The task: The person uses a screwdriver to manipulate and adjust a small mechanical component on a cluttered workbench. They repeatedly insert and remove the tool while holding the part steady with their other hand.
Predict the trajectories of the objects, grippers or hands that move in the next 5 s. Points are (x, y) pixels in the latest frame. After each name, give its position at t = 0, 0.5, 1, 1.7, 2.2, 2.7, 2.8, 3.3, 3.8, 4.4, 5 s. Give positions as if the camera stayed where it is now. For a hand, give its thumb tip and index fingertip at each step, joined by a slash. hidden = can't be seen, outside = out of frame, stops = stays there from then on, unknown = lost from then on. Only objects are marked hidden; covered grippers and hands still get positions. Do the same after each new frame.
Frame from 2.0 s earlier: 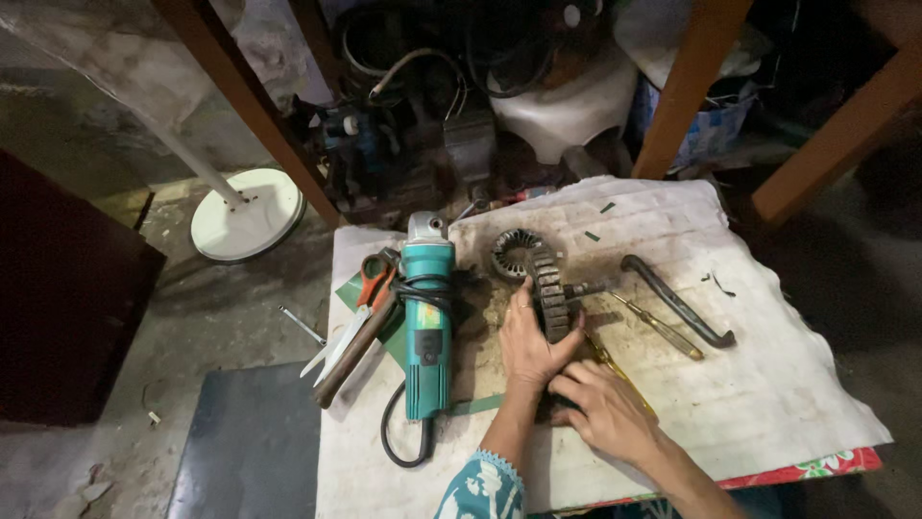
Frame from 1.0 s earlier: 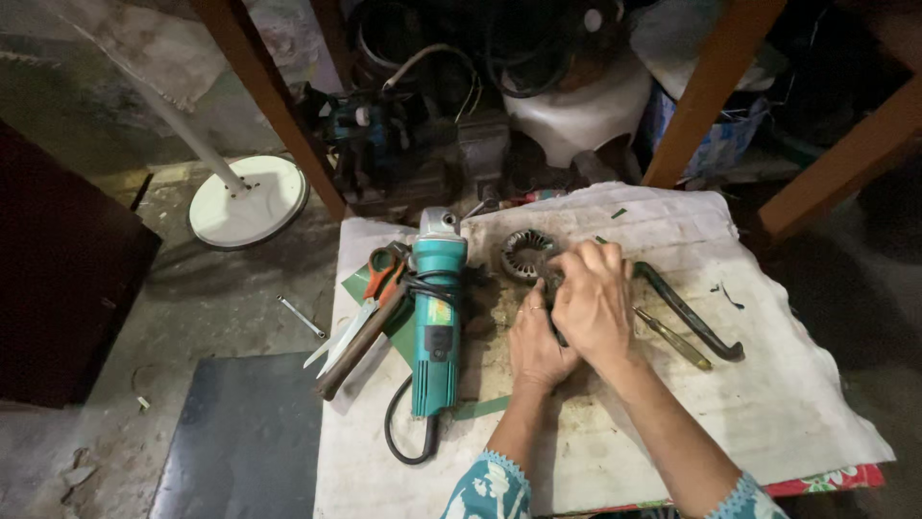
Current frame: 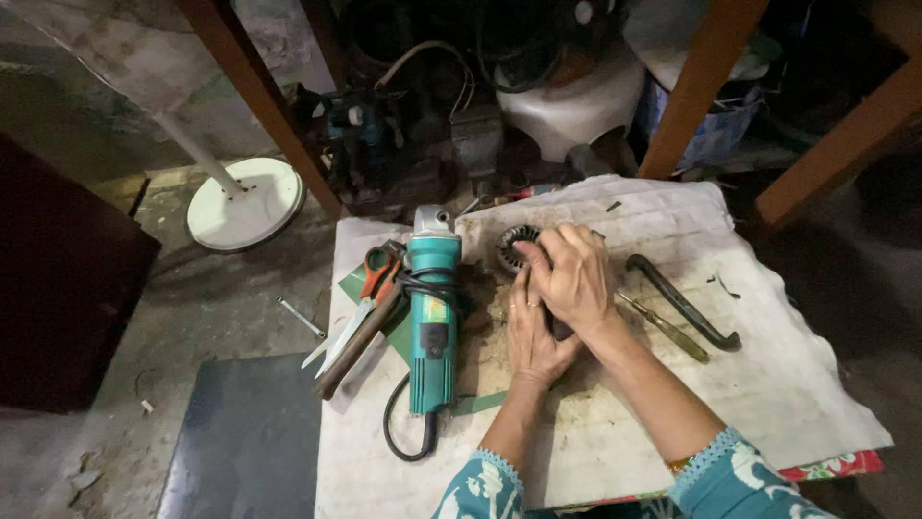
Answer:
right hand: (517, 245)/(542, 252) (508, 227)/(537, 200) (512, 224)/(546, 190) (514, 215)/(550, 185) (519, 227)/(557, 190) (526, 242)/(562, 196) (525, 230)/(559, 188) (532, 240)/(569, 197) (528, 210)/(555, 179) (528, 208)/(557, 191) (526, 198)/(556, 182)

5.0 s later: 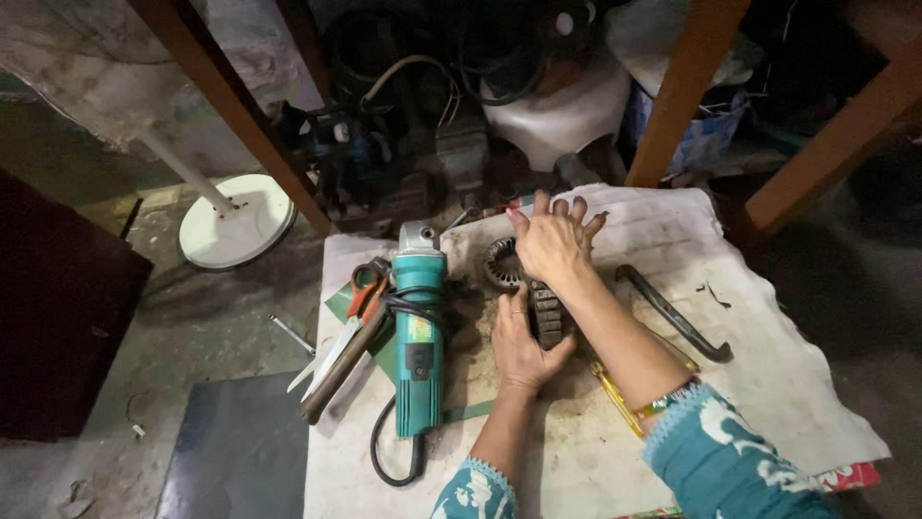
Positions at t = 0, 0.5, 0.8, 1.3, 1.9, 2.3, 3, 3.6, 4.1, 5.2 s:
right hand: (517, 214)/(547, 198) (522, 221)/(554, 201) (520, 226)/(546, 207) (516, 208)/(549, 202) (525, 210)/(559, 193) (538, 256)/(571, 222) (537, 251)/(573, 218) (538, 246)/(569, 216) (525, 208)/(557, 191) (528, 214)/(556, 207)

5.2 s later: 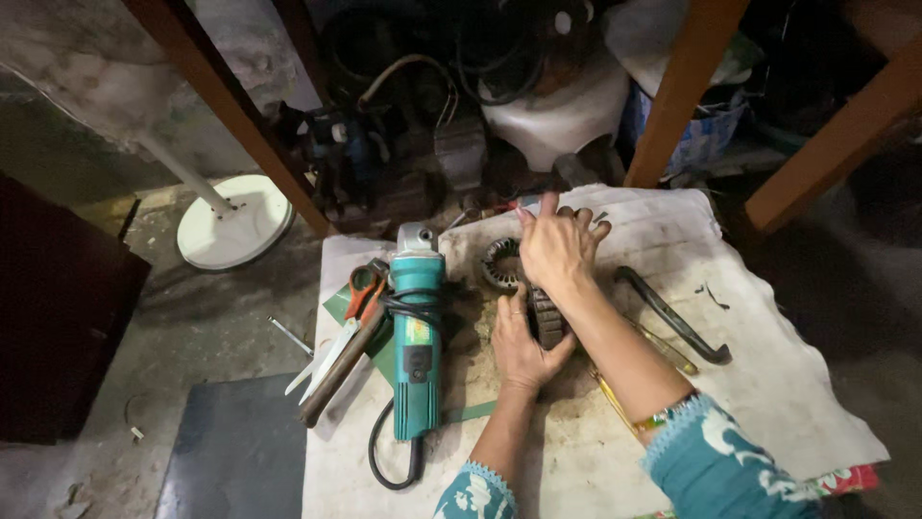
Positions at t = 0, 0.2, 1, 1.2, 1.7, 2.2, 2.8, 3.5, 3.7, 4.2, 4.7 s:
dark piece of sandpaper: hidden hidden hidden hidden hidden (613, 385) (575, 272) (544, 260) (541, 265) (532, 258) hidden
right hand: (524, 217)/(552, 209) (519, 211)/(550, 202) (535, 236)/(558, 232) (534, 232)/(558, 217) (562, 261)/(577, 244) (597, 360)/(620, 333) (555, 276)/(576, 216) (530, 272)/(548, 237) (532, 271)/(539, 262) (501, 252)/(537, 263) (498, 248)/(529, 241)

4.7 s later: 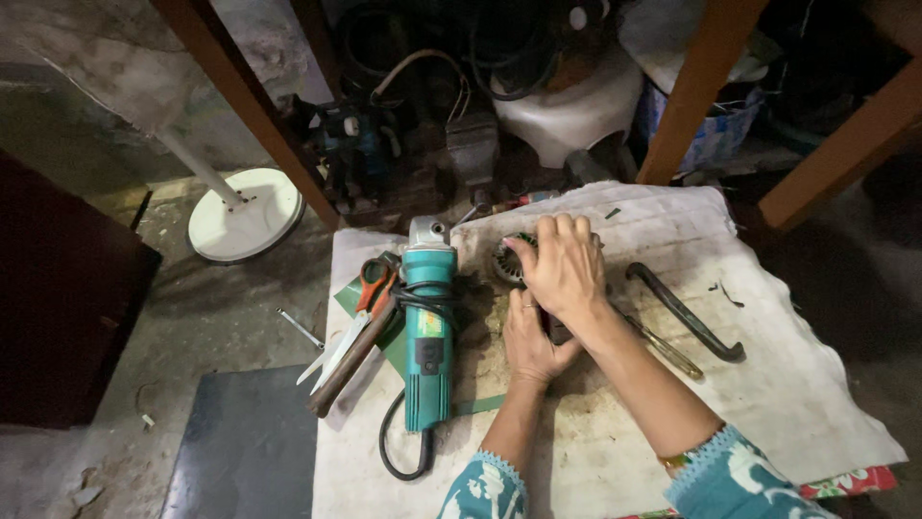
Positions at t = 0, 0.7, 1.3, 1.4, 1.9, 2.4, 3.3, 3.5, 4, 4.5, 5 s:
right hand: (512, 239)/(543, 233) (533, 231)/(555, 238) (531, 219)/(552, 227) (538, 238)/(561, 238) (518, 211)/(553, 206) (522, 227)/(554, 219) (521, 218)/(551, 213) (534, 253)/(563, 227) (521, 248)/(553, 230) (522, 216)/(554, 212) (529, 218)/(562, 209)

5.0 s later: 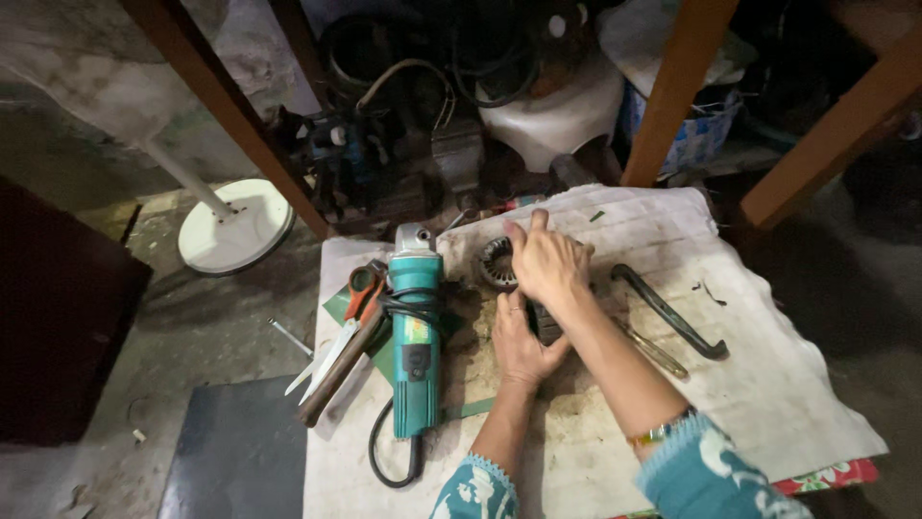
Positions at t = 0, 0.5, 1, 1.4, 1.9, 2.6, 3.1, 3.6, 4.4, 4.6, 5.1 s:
slotted metal motor stator with shaft: (543, 317) (542, 326) (544, 323) (547, 314) (534, 294) (539, 307) (546, 319) (550, 320) (544, 326) (544, 329) (544, 335)
left hand: (575, 329)/(525, 287) (576, 329)/(529, 288) (577, 330)/(521, 284) (578, 335)/(527, 289) (567, 302)/(535, 298) (568, 338)/(516, 286) (581, 332)/(520, 275) (582, 332)/(523, 286) (573, 320)/(527, 284) stops
right hand: (510, 223)/(543, 213) (512, 242)/(547, 229) (506, 241)/(543, 221) (499, 224)/(535, 219) (500, 228)/(537, 224) (513, 226)/(525, 219) (503, 235)/(535, 221) (506, 230)/(537, 228) (501, 237)/(534, 215) (513, 255)/(550, 223) (514, 248)/(549, 223)

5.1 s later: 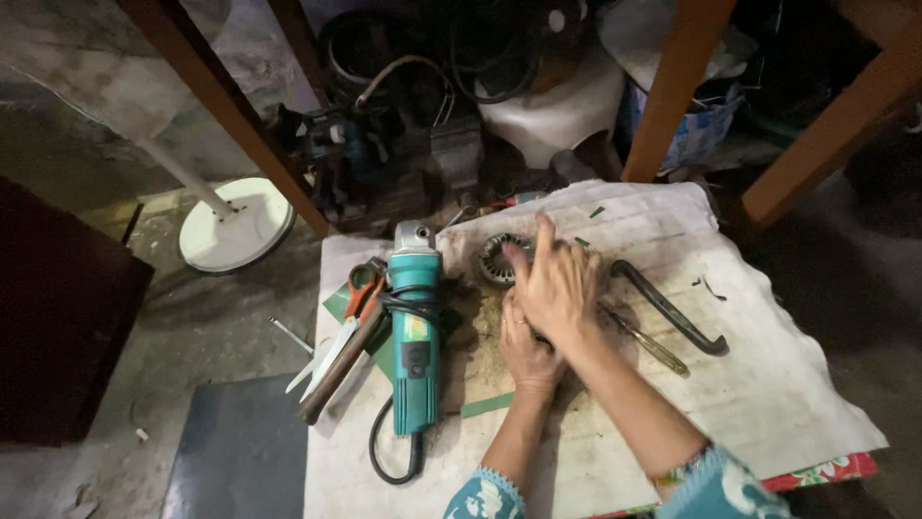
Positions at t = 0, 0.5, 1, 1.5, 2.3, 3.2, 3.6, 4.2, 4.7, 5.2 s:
slotted metal motor stator with shaft: (540, 334) (538, 308) (539, 314) (540, 316) (542, 318) (539, 308) (539, 334) (541, 325) (542, 318) (541, 315)
right hand: (510, 247)/(545, 222) (499, 212)/(538, 198) (506, 218)/(541, 201) (510, 251)/(545, 220) (504, 221)/(542, 201) (495, 212)/(530, 204) (501, 250)/(543, 220) (498, 257)/(541, 213) (493, 233)/(536, 199) (486, 219)/(538, 183)

